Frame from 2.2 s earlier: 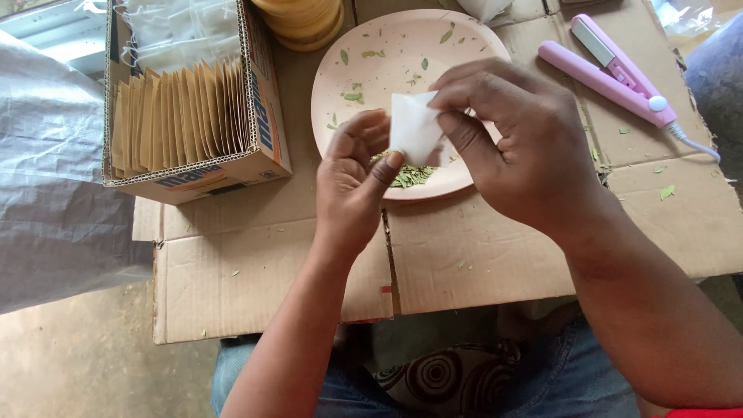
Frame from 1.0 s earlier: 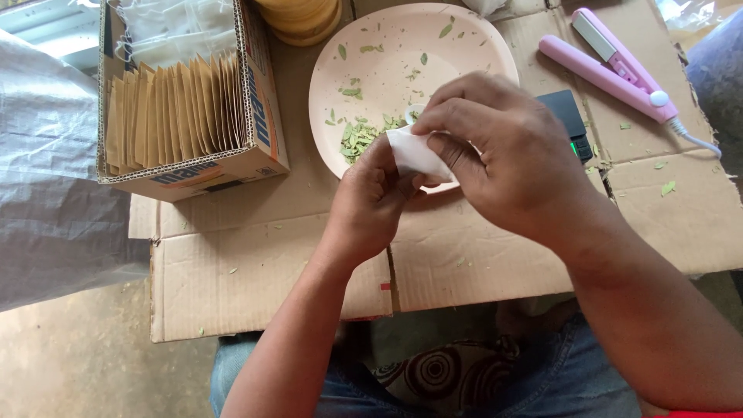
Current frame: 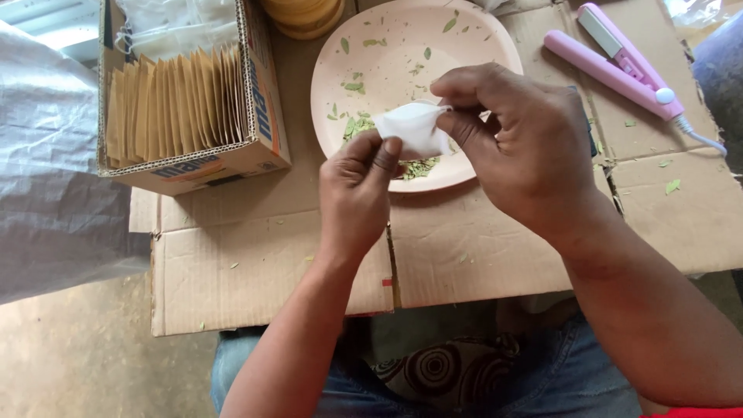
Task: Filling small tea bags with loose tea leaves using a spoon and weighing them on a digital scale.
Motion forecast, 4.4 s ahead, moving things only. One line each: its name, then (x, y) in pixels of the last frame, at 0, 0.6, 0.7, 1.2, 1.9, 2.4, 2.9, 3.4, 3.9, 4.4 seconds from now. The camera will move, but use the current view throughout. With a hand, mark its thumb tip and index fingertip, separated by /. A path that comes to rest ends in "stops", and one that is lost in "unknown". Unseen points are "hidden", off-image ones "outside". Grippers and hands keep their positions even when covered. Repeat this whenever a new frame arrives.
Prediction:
white filled tea bag: (413, 131) (416, 131) (425, 138) (575, 78) (565, 97) (565, 97) (565, 97) (565, 97) (565, 97) (546, 86)
left hand: (397, 143)/(406, 140) (401, 145)/(409, 141) (411, 151)/(417, 142) (400, 152)/(405, 133) (394, 151)/(398, 135) (393, 151)/(397, 135) (393, 152)/(397, 137) (394, 151)/(398, 136) (395, 151)/(399, 137) (403, 152)/(404, 135)
right hand: (435, 112)/(439, 88) (437, 116)/(429, 85) (444, 115)/(439, 94) (608, 47)/(613, 34) (624, 49)/(630, 39) (649, 40)/(651, 30) (647, 43)/(651, 32) (642, 45)/(644, 36) (615, 57)/(622, 47) (567, 69)/(577, 30)

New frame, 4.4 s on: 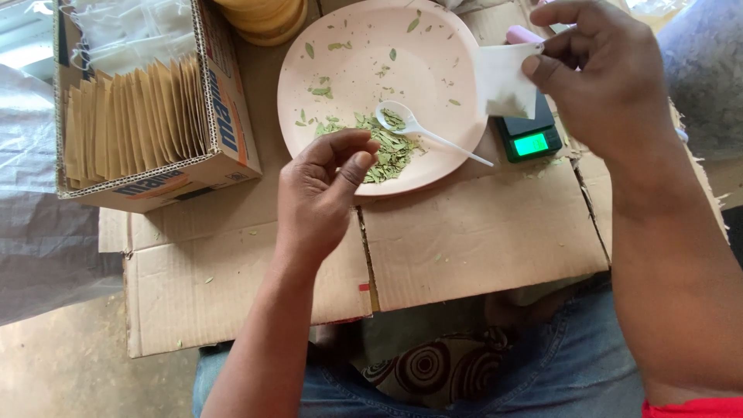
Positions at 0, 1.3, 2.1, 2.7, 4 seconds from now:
white filled tea bag: (510, 80) (372, 142) (375, 144) stops
left hand: (369, 154)/(370, 137) (371, 158)/(368, 156) (374, 160)/(370, 156) (374, 161)/(367, 167) (378, 161)/(370, 167)
right hand: (528, 62)/(534, 23) (574, 103)/(527, 109) (502, 134)/(514, 76) (507, 132)/(514, 80) (568, 68)/(572, 25)

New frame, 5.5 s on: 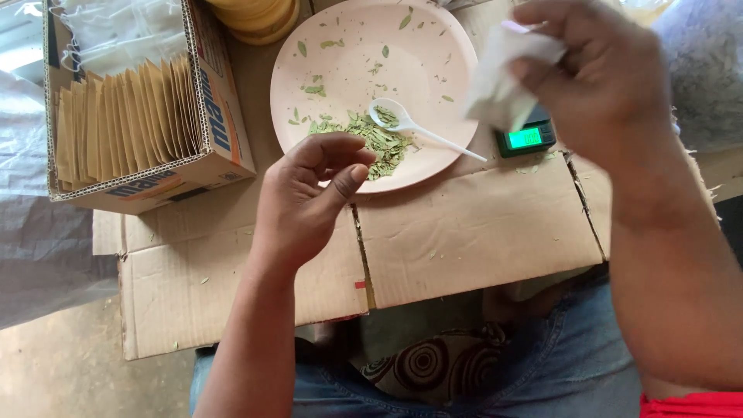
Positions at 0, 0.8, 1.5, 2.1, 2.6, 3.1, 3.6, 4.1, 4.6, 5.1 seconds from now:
white filled tea bag: (511, 77) (525, 84) (526, 84) (526, 84) (526, 84) (526, 84) (519, 82) (387, 118) (370, 140) (372, 147)
left hand: (366, 168)/(362, 145) (367, 170)/(367, 151) (369, 169)/(369, 152) (369, 171)/(370, 154) (371, 171)/(371, 154) (371, 171)/(372, 155) (371, 170)/(372, 152) (386, 159)/(361, 110) (350, 135)/(347, 139) (364, 142)/(357, 143)
right hand: (516, 63)/(522, 21) (539, 64)/(536, 23) (572, 17)/(614, 36) (574, 17)/(619, 38) (570, 19)/(595, 20) (553, 50)/(562, 35) (546, 48)/(546, 31) (414, 102)/(414, 85) (387, 129)/(393, 109) (388, 127)/(392, 123)

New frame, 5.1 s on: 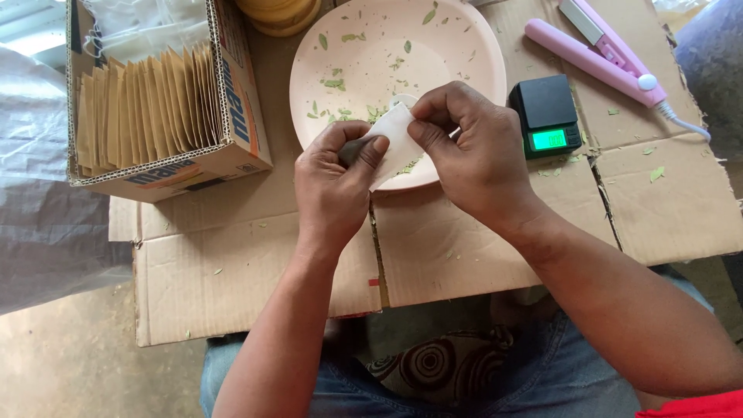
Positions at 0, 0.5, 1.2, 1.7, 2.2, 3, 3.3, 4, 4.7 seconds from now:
white filled tea bag: (392, 143) (385, 131) (378, 132) (381, 143) (382, 122) (362, 107) stops
left hand: (385, 138)/(378, 139) (372, 129)/(371, 132) (382, 133)/(373, 133) (374, 130)/(378, 130) (406, 170)/(368, 96) (338, 120)/(351, 93) (340, 113)/(352, 94) (337, 109)/(355, 90) (337, 102)/(353, 81)
right hand: (411, 123)/(415, 119) (400, 131)/(406, 122) (394, 133)/(403, 118) (394, 134)/(397, 126) (409, 108)/(401, 112) (411, 96)/(396, 48) (408, 100)/(382, 81) (410, 114)/(381, 91) (411, 114)/(379, 77)

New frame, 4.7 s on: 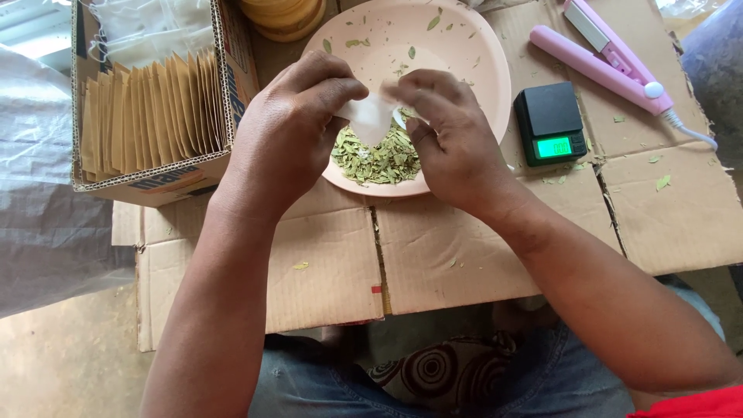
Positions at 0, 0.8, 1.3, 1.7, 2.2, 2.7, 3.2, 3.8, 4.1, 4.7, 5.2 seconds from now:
white filled tea bag: (367, 117) (365, 116) (357, 118) (362, 116) (368, 117) (359, 105) (378, 118) (410, 148) (417, 153) (551, 74) (552, 91)
left hand: (343, 110)/(360, 89) (342, 108)/(362, 86) (336, 109)/(364, 77) (335, 116)/(363, 71) (344, 108)/(370, 68) (330, 110)/(346, 62) (382, 146)/(351, 109) (416, 175)/(397, 141) (406, 164)/(412, 153) (363, 148)/(364, 128) (355, 143)/(357, 127)
right hand: (417, 122)/(386, 85) (415, 119)/(392, 81) (410, 122)/(381, 111) (409, 123)/(388, 85) (399, 122)/(390, 99) (406, 108)/(408, 67) (383, 142)/(392, 112) (424, 133)/(427, 82) (433, 131)/(428, 100) (567, 50)/(572, 22) (579, 73)/(576, 37)

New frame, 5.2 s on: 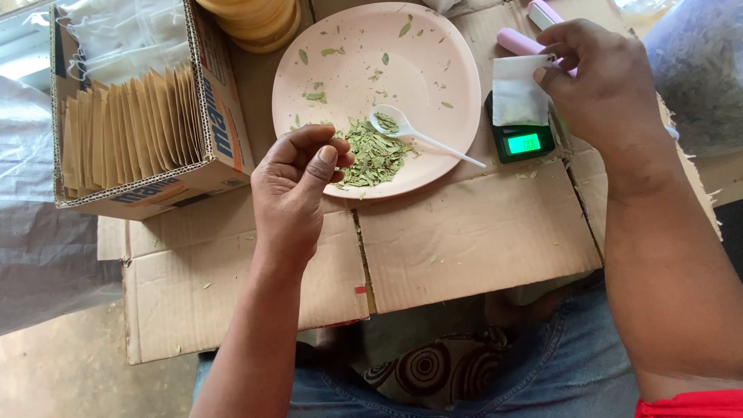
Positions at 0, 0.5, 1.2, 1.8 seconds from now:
right hand: (546, 72)/(541, 38) (546, 76)/(545, 47) (578, 36)/(579, 18) (580, 36)/(581, 20)

